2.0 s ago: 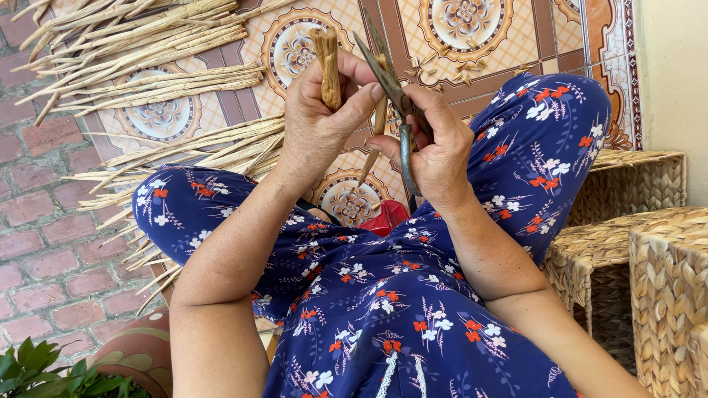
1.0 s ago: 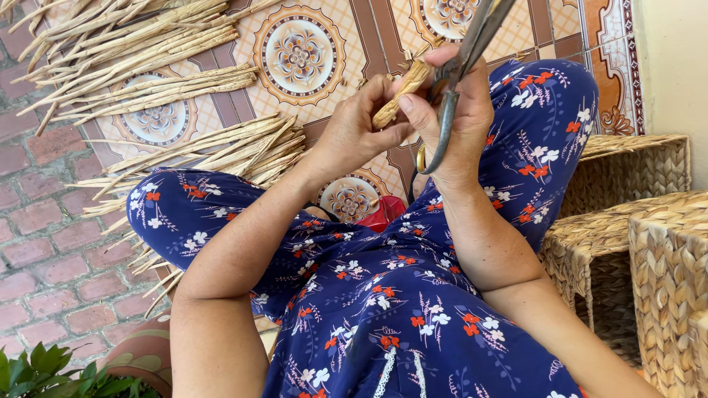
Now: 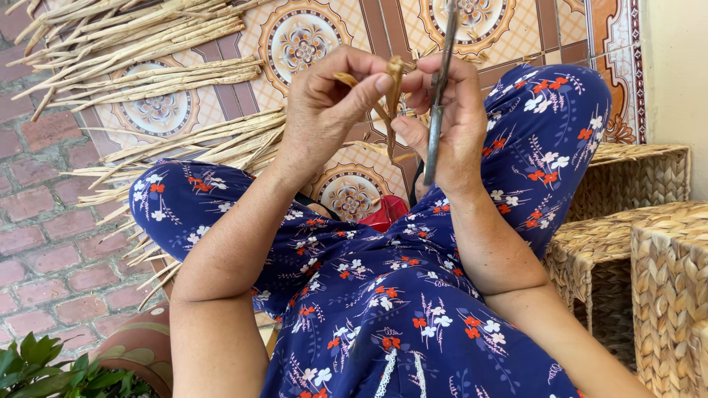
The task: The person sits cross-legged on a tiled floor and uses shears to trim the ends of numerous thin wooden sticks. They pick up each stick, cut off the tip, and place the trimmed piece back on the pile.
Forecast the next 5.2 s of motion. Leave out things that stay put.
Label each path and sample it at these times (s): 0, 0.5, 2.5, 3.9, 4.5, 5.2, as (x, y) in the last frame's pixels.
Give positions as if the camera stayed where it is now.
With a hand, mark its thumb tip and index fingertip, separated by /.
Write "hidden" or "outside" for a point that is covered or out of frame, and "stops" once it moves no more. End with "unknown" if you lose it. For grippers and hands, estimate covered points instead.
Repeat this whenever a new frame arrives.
metal shears: (440, 86) (397, 97) (481, 69) (434, 44) (459, 57) (576, 57)
thick dried stalk: (393, 102) (380, 92) hidden hidden hidden hidden
long dried stalk: hidden hidden hidden (241, 87) (268, 82) (444, 82)
left hand: (384, 80)/(386, 75) (365, 72)/(365, 66) unknown
right hand: (388, 122)/(425, 73) (363, 138)/(400, 78) (447, 95)/(458, 75) (407, 67)/(417, 55) (430, 77)/(439, 65) (496, 80)/(541, 44)

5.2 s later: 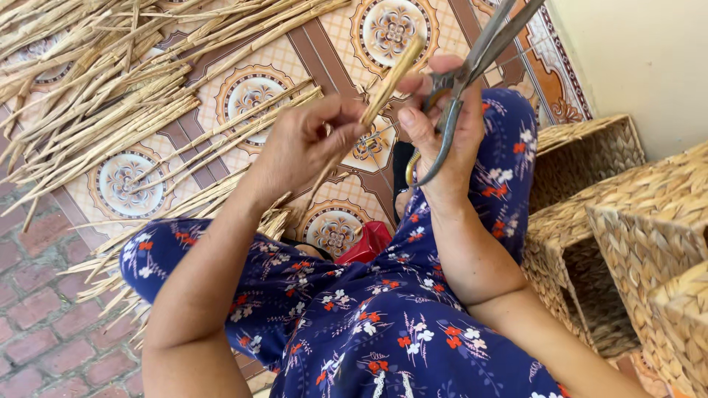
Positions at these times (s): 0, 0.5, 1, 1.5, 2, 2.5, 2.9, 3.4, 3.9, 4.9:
metal shears: (461, 80) (411, 87) (415, 97) (422, 100) (348, 127) (349, 127) (346, 129) (379, 104) (400, 88) (389, 79)
long dried stalk: (363, 122) (349, 162) (346, 154) (344, 145) (324, 150) (331, 150) (329, 153) (284, 120) (181, 175) hidden
left hand: (362, 127)/(365, 116) (346, 141)/(348, 129) (350, 140)/(347, 131) (353, 133)/(340, 118) (310, 122)/(304, 106) (317, 122)/(307, 117) (315, 123)/(312, 113) (244, 73)/(252, 67) (283, 73)/(274, 80) (290, 100)/(292, 94)
right hand: (401, 114)/(431, 74) (363, 125)/(382, 84) (365, 132)/(390, 89) (365, 132)/(393, 91) (320, 172)/(346, 108) (320, 170)/(345, 109) (320, 169)/(342, 114) (348, 138)/(364, 103) (370, 113)/(383, 92) (366, 105)/(375, 88)

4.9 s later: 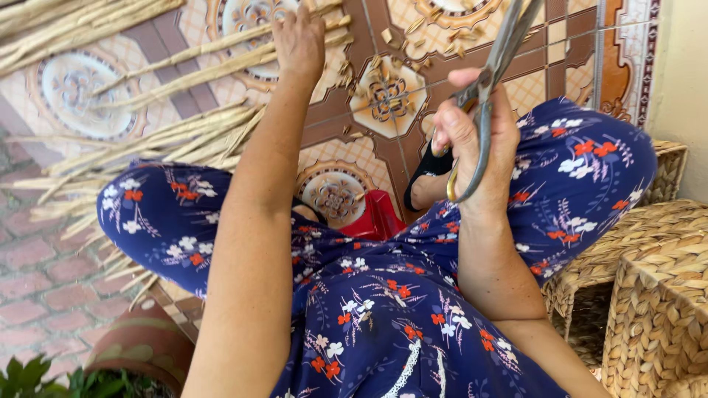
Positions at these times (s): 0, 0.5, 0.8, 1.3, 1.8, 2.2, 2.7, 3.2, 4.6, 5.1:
metal shears: (486, 82) (495, 98) (467, 90) (471, 90) (490, 125) (459, 150) (450, 152) (452, 153) (478, 141) (483, 152)
long dried stalk: (234, 70) (234, 70) (246, 68) (269, 68) (691, 189) hidden hidden outside hidden outside
left hand: (315, 30)/(318, 20) (270, 89)/(252, 69) (328, 56)/(326, 29) (354, 12)/(343, 16) (449, 21)/(443, 9) (455, 158)/(451, 113) (434, 156)/(436, 128) (431, 159)/(430, 135) (422, 156)/(419, 145) (182, 132)/(168, 124)
right hand: (446, 111)/(459, 83) (456, 132)/(463, 100) (429, 119)/(440, 89) (430, 118)/(445, 84) (435, 156)/(481, 101) (408, 180)/(464, 124) (396, 186)/(459, 131) (397, 181)/(459, 134) (421, 177)/(457, 127) (429, 170)/(462, 124)

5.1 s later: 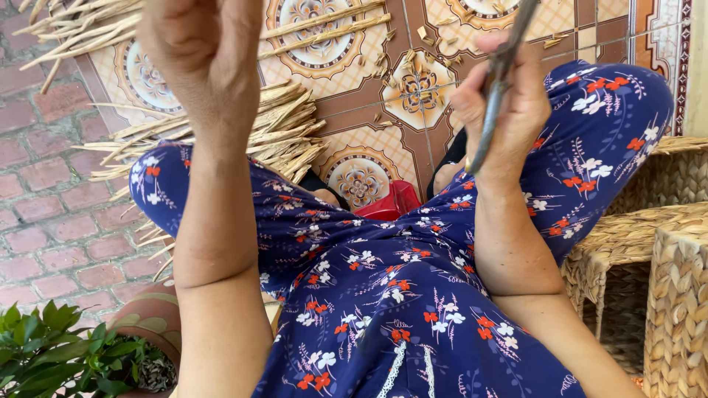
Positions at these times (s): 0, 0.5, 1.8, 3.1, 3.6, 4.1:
metal shears: (501, 69) (419, 89) (434, 92) (460, 86) (520, 68) (540, 60)
long dried stalk: (411, 75) (384, 79) (402, 97) (419, 64) (250, 106) (164, 127)
left hand: outside (381, 40)/(382, 36) (402, 42)/(399, 37) (418, 61)/(411, 56) (352, 17)/(344, 5) (249, 34)/(241, 36)
right hand: (448, 85)/(482, 47) (376, 133)/(421, 69) (392, 124)/(428, 65) (423, 134)/(461, 70) (461, 94)/(499, 51) (485, 84)/(514, 57)

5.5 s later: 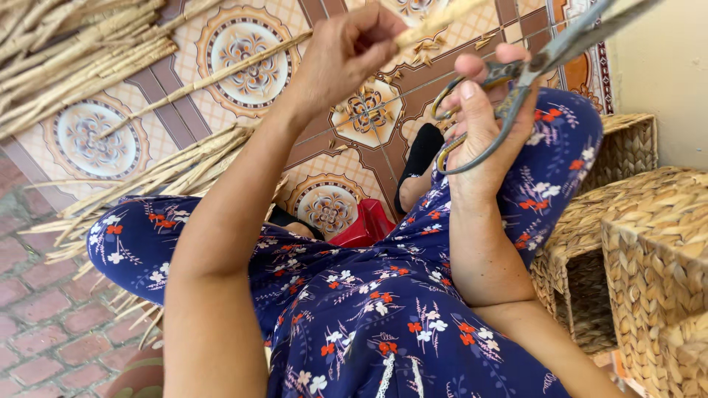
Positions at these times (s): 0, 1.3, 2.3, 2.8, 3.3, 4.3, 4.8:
metal shears: (529, 73) (387, 140) (388, 143) (427, 122) (433, 112) (387, 65) (474, 44)
long dried stalk: (409, 36) (363, 191) (356, 203) (226, 118) (60, 176) hidden hidden
long dried stalk: (206, 82) (206, 82) (206, 82) (206, 82) (206, 82) (207, 90) outside
left hand: (389, 45)/(392, 37) (361, 138)/(354, 124) (367, 140)/(353, 131) (86, 161)/(61, 160) (174, 96)/(171, 99) (265, 61)/(258, 50) (350, 13)/outside
right hand: (465, 87)/(501, 54) (342, 185)/(386, 118) (348, 181)/(381, 125) (380, 155)/(404, 111) (393, 139)/(409, 105) (367, 92)/(369, 64) (412, 84)/(444, 36)

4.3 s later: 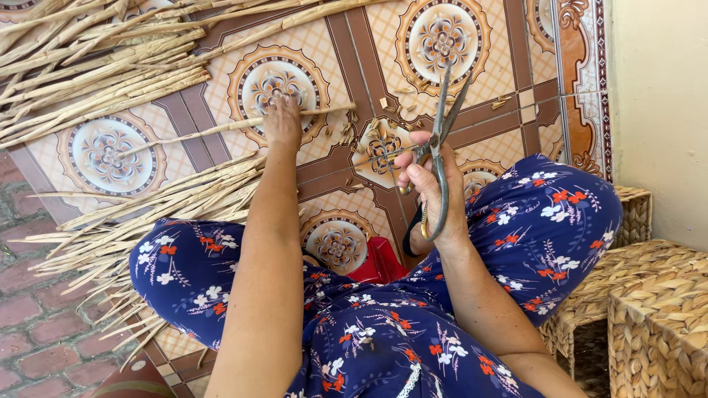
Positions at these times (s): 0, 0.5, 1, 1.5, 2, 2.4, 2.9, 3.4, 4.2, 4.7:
metal shears: (435, 144) (527, 150) (528, 207) (478, 209) (472, 217) (426, 218) (422, 218) (420, 224) (474, 211) (479, 192)
long dried stalk: (238, 125) (437, 91) (475, 262) (434, 303) (434, 317) (418, 308) (416, 312) (412, 314) (171, 333) (79, 340)
left hand: (298, 103)/(292, 93) (411, 98)/(411, 85) (432, 224)/(446, 207) (434, 254)/(445, 231) (416, 231)/(422, 213) (399, 215)/(394, 198) (401, 217)/(390, 204) (402, 219)/(393, 202) (46, 238)/(22, 252) (233, 196)/(213, 170)
right hand: (414, 166)/(416, 138) (465, 174)/(498, 136) (459, 224)/(498, 193) (422, 242)/(452, 193) (423, 256)/(443, 200) (380, 251)/(426, 198) (381, 254)/(418, 202) (384, 258)/(412, 210) (436, 233)/(450, 194) (448, 217)/(458, 183)

